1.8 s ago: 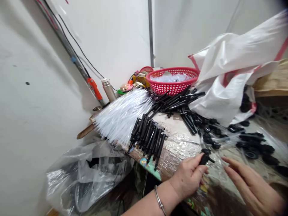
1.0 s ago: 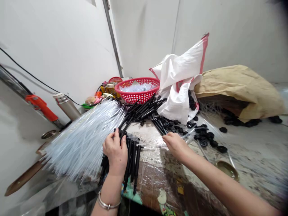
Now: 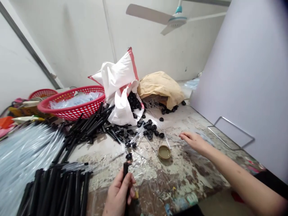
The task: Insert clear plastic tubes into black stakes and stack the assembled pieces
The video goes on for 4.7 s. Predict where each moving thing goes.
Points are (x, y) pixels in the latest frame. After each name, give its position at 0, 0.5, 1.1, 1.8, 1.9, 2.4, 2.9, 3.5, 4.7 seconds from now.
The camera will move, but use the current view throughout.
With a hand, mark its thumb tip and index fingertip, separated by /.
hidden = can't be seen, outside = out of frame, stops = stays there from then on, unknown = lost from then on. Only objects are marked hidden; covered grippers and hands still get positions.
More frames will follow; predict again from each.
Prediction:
black plastic stake: (126, 183) (128, 181) (129, 191) (125, 195) stops
short clear plastic tube: hidden hidden (164, 151) (135, 167) (134, 167) (135, 168) stops
left hand: (130, 174)/(130, 166) (131, 171)/(131, 166) (132, 175)/(134, 170) (128, 177)/(132, 173) (128, 178)/(133, 173) (130, 178)/(135, 176) (129, 179)/(134, 178) (129, 180)/(134, 176) (128, 180)/(134, 172)
right hand: (180, 136)/(179, 140) (183, 129)/(181, 132) (167, 149)/(167, 152) (140, 167)/(139, 174) (139, 167)/(138, 172) (139, 168)/(140, 176) (139, 169)/(140, 177) stops

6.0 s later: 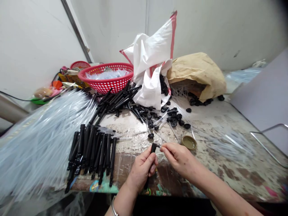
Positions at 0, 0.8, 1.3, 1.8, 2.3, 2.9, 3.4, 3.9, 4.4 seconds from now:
black plastic stake: (150, 164) (132, 151) (84, 133) hidden hidden hidden hidden hidden hidden
black plastic stake: hidden hidden (133, 114) (131, 118) (140, 154) (147, 158) (146, 158) (146, 158) (145, 166)
short clear plastic tube: (160, 147) (146, 138) (104, 132) hidden hidden hidden hidden hidden hidden
left hand: (155, 153)/(159, 151) (135, 149)/(134, 139) (94, 133)/(86, 128) (104, 140)/(100, 130) (142, 142)/(138, 135) (148, 146)/(146, 140) (147, 147)/(145, 141) stops
right hand: (164, 149)/(162, 155) (162, 141)/(157, 141) (139, 122)/(139, 126) (133, 121)/(135, 120) (172, 147)/(169, 150) (208, 131)/(206, 133) (218, 128)/(214, 127) (222, 130)/(219, 130) (216, 123)/(213, 123)

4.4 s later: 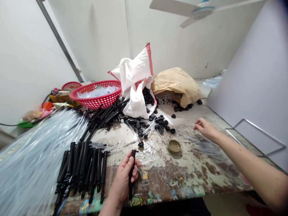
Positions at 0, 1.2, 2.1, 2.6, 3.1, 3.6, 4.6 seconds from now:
black plastic stake: (131, 174) (131, 175) (129, 175) (131, 171) (116, 164) (72, 153) hidden
short clear plastic tube: (197, 126) (145, 153) (140, 154) (142, 156) (129, 150) (88, 145) hidden
left hand: (134, 157)/(135, 152) (132, 158)/(137, 157) (133, 160)/(137, 159) (136, 161)/(140, 168) (118, 160)/(121, 155) (75, 149)/(74, 149) (121, 168)/(125, 158)
right hand: (194, 126)/(193, 126) (150, 154)/(150, 157) (144, 156)/(143, 159) (143, 157)/(146, 166) (140, 153)/(138, 153) (135, 150)/(135, 155) (110, 127)/(103, 121)

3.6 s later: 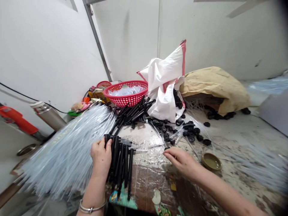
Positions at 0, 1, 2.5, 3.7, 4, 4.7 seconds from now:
black plastic stake: hidden hidden (185, 162) (168, 164) (173, 169) (176, 181)
left hand: (109, 140)/(108, 139) (150, 168)/(155, 159) (177, 164)/(169, 150) (176, 155)/(168, 152) (182, 162)/(173, 158) (183, 168)/(176, 157)
right hand: (165, 153)/(164, 158) (136, 124)/(130, 118) (188, 158)/(180, 156) (268, 147)/(258, 146) (255, 147)/(251, 147) (221, 157)/(219, 160)

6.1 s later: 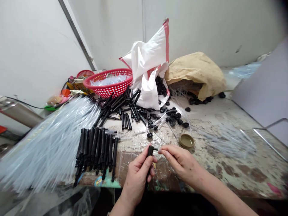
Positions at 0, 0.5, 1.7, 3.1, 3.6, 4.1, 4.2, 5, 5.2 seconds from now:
black plastic stake: (129, 121) (129, 121) (134, 130) (146, 151) (146, 151) (146, 151) (146, 151) (147, 159) (146, 159)
short clear plastic tube: (158, 150) (154, 154) hidden hidden hidden hidden hidden hidden hidden
short clear plastic tube: hidden hidden hidden hidden hidden (195, 116) (196, 116) (189, 139) (167, 145)
left hand: (152, 158)/(151, 146) (149, 159)/(150, 148) (131, 139)/(127, 123) (152, 145)/(146, 140) unknown
right hand: (163, 153)/(159, 157) (156, 155)/(152, 160) (142, 131)/(136, 130) (220, 121)/(217, 123) (230, 121)/(231, 121) (197, 114)/(197, 115) (198, 115)/(196, 116) (193, 140)/(189, 142) (175, 146)/(171, 147)

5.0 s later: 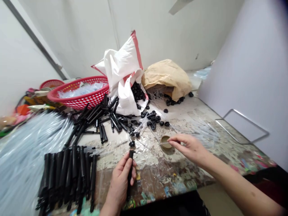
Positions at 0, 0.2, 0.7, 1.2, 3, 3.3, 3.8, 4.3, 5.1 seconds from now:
black plastic stake: (130, 174) (128, 175) (128, 176) (129, 175) hidden hidden outside (146, 208) (146, 202)
short clear plastic tube: (167, 143) (147, 154) (139, 154) (136, 155) hidden hidden (160, 206) (152, 182) (149, 180)
left hand: (132, 159)/(132, 153) (130, 160)/(133, 159) (130, 161)/(131, 158) (131, 163)/(132, 154) unknown
right hand: (171, 143)/(168, 145) (154, 153)/(152, 155) (144, 154)/(142, 156) (139, 158)/(138, 163) unknown

